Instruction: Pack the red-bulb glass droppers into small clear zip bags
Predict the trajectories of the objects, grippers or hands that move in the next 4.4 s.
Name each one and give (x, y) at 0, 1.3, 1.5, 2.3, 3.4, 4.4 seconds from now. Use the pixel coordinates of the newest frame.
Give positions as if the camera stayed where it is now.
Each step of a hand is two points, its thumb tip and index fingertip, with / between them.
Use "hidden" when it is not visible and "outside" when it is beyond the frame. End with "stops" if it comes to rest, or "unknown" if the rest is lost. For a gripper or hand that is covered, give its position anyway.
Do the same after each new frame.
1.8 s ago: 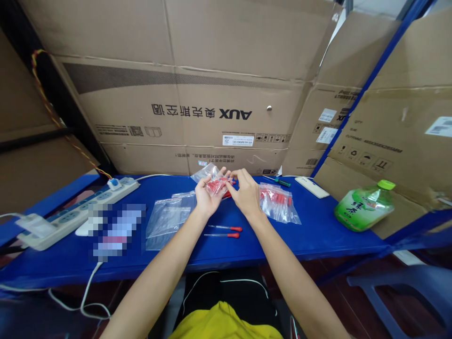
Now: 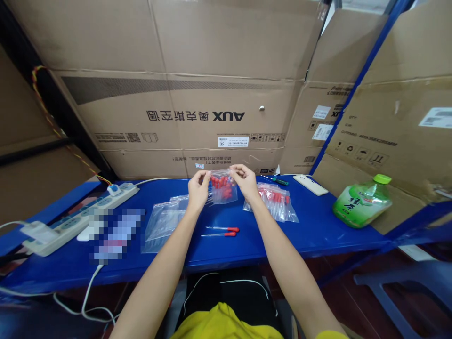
left hand: (211, 172)/(211, 176) (217, 176)/(218, 181) (218, 176)/(220, 180) (221, 177)/(219, 181) (216, 174)/(216, 175) (222, 178)/(220, 181)
right hand: (229, 172)/(230, 170) (221, 180)/(223, 181) (223, 179)/(224, 182) (222, 180)/(224, 181) (226, 176)/(227, 177) (227, 175)/(228, 178)

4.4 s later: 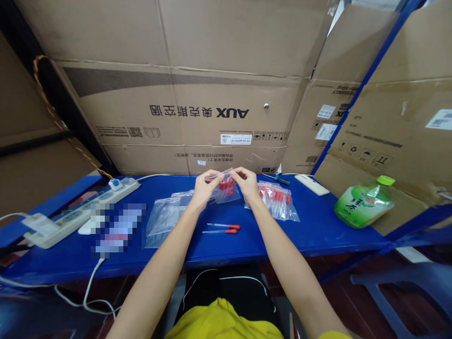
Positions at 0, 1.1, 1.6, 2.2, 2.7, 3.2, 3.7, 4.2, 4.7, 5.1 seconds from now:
clear zip bag of droppers: (225, 186) (225, 186) (225, 188) (226, 189) (225, 189) (224, 189) (225, 189) (224, 188) (214, 184) (217, 186)
left hand: (225, 175)/(223, 178) (222, 173)/(222, 176) (224, 174)/(223, 175) (226, 175)/(225, 177) (225, 175)/(224, 177) (222, 173)/(221, 175) (225, 175)/(224, 177) (220, 171)/(220, 175) (205, 165)/(206, 174) (212, 168)/(212, 175)

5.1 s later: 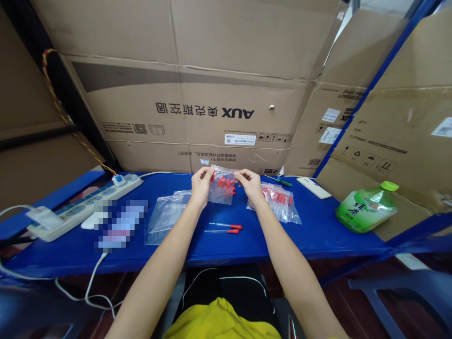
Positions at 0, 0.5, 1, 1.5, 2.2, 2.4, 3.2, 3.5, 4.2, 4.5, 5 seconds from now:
clear zip bag of droppers: (222, 186) (258, 192) (260, 196) stops
small clear zip bag: (177, 204) (177, 204) (185, 203) (193, 202) (212, 188) (212, 189) (215, 188) (217, 181) (224, 172) (234, 167) (216, 174)
left hand: (215, 167)/(215, 174) (190, 171)/(191, 169) unknown
right hand: (234, 173)/(235, 178) (261, 175)/(259, 178) (264, 173)/(263, 169) (209, 190)/(209, 187) (219, 185)/(213, 187) (220, 185)/(217, 188) (219, 183)/(222, 186) (228, 181)/(231, 183) (231, 189)/(226, 175) (237, 180)/(234, 167) (218, 182)/(222, 179)

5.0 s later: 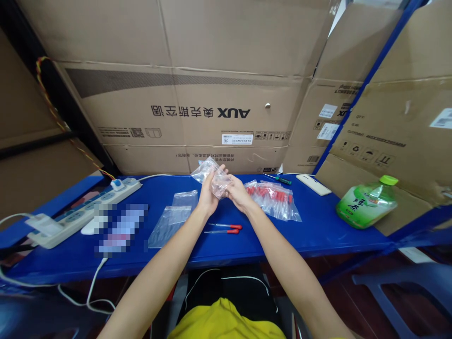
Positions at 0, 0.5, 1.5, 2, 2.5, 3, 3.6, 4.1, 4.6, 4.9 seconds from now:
small clear zip bag: (210, 176) (198, 179) (208, 179) (211, 180) (204, 180) (202, 177) (208, 179) (204, 178) (194, 177) (194, 178)
red-bulb glass dropper: (225, 225) (225, 225) (229, 195) (214, 185) (207, 182) (204, 181) hidden hidden hidden hidden
red-bulb glass dropper: (221, 232) (221, 232) (221, 232) (221, 232) (221, 232) (226, 211) (213, 187) (206, 182) hidden hidden
left hand: (214, 170)/(218, 166) (195, 171)/(197, 171) (201, 169)/(210, 171) (215, 174)/(216, 172) (207, 173)/(206, 171) (202, 172)/(201, 170) (210, 174)/(210, 169) (209, 176)/(207, 168) (195, 175)/(192, 170) (194, 175)/(192, 170)
right hand: (216, 183)/(220, 180) (236, 223)/(237, 218) (238, 208)/(240, 207) (218, 191)/(216, 192) (223, 205)/(221, 200) (238, 219)/(237, 218) (220, 195)/(218, 192) (212, 189)/(209, 189) (233, 187)/(227, 184) (234, 190)/(229, 187)

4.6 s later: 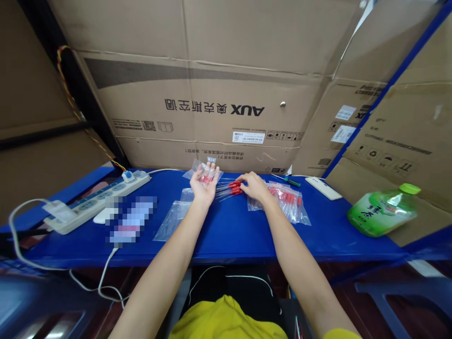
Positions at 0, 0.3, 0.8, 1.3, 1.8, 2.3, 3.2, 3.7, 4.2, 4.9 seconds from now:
small clear zip bag: (203, 173) (202, 174) (200, 175) (190, 175) (197, 176) (205, 174) (185, 176) (185, 174) (194, 173) (204, 173)
red-bulb glass dropper: hidden hidden (232, 171) (225, 170) (209, 177) (209, 177) hidden hidden hidden hidden
red-bulb glass dropper: hidden hidden hidden (207, 174) hidden hidden (207, 173) (220, 171) (208, 177) (208, 177)
left hand: (203, 171)/(201, 166) (203, 171)/(201, 166) (201, 172)/(199, 167) (189, 172)/(187, 167) (198, 171)/(196, 167) (209, 174)/(206, 166) (182, 172)/(179, 165) (183, 170)/(181, 165) (195, 170)/(194, 163) (209, 173)/(207, 163)
right hand: (240, 185)/(235, 182) (241, 189)/(236, 185) (242, 176)/(237, 174) (238, 173)/(235, 171) (221, 180)/(219, 178) (219, 176)/(221, 178) (216, 175)/(210, 173) (227, 176)/(227, 175) (216, 179)/(216, 178) (216, 177)/(214, 179)

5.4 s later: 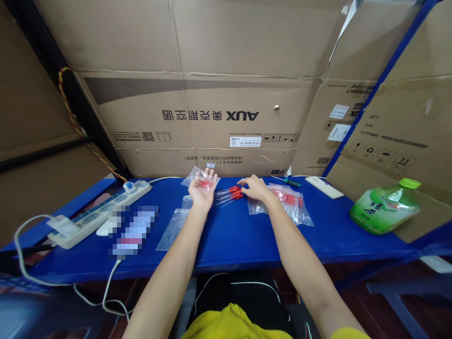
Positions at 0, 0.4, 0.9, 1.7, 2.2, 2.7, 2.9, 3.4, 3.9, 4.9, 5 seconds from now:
small clear zip bag: (200, 180) (199, 179) (191, 181) (204, 178) (209, 177) (220, 177) (224, 175) (232, 184) (228, 187) (228, 193) (226, 194)
red-bulb glass dropper: (228, 189) (226, 189) (221, 178) (212, 180) (212, 181) hidden hidden hidden hidden hidden hidden
left hand: (202, 178)/(199, 171) (200, 177)/(197, 169) (189, 177)/(187, 170) (211, 181)/(205, 167) (214, 180)/(216, 165) (214, 176)/(224, 173) (212, 171)/(228, 182) (219, 169)/(223, 171) (221, 171)/(220, 176) (227, 175)/(226, 179) (226, 175)/(225, 180)
right hand: (242, 187)/(236, 183) (234, 187)/(234, 187) (233, 181)/(232, 181) (221, 181)/(219, 180) (222, 180)/(226, 180) (229, 177)/(227, 171) (234, 170)/(233, 170) (238, 166)/(239, 167) (233, 172)/(234, 169) (228, 178)/(229, 181) (227, 179)/(228, 182)

